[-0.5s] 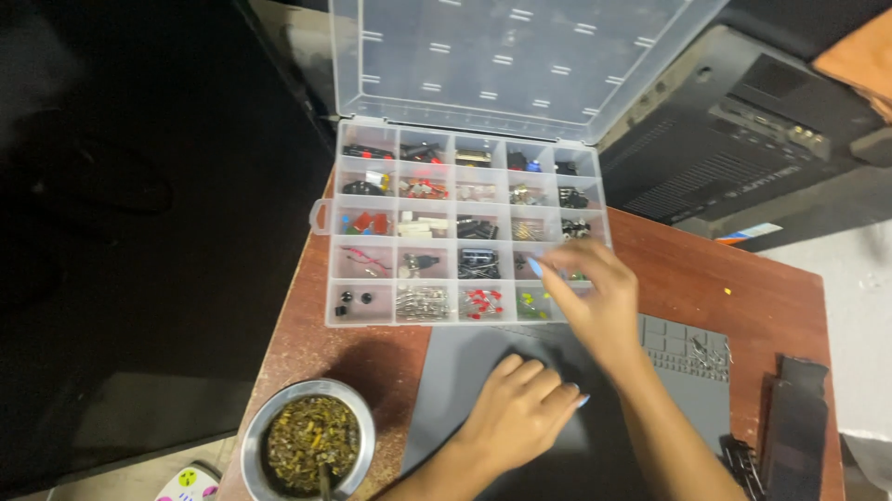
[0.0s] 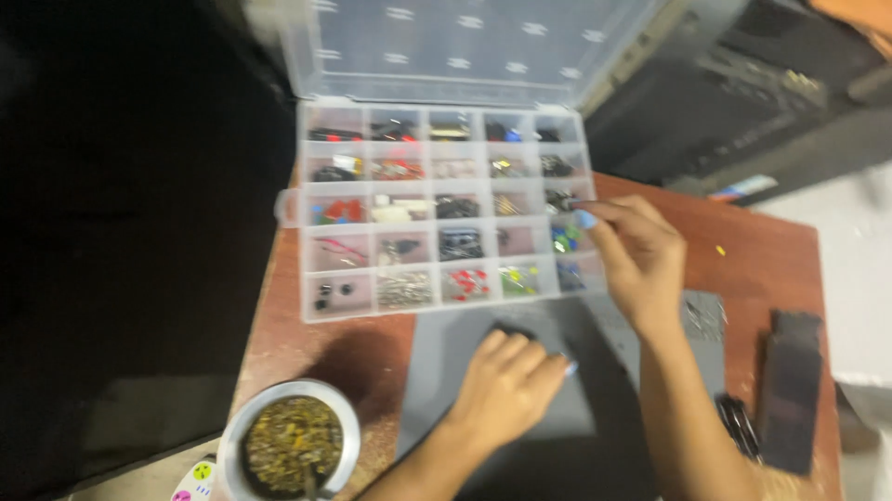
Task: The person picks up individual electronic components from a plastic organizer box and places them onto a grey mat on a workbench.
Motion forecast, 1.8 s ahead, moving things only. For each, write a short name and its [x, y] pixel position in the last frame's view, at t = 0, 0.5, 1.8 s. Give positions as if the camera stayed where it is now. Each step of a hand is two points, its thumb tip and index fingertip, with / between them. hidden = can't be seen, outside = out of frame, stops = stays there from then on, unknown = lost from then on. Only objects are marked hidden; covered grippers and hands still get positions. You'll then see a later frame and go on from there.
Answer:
small black electronic component with wire leads: [576, 212] [623, 336] [618, 347]
left hand: [571, 361]/[556, 370] [566, 346]/[559, 349] [583, 355]/[584, 344]
right hand: [587, 216]/[579, 210] [640, 368]/[643, 352] [624, 365]/[639, 348]

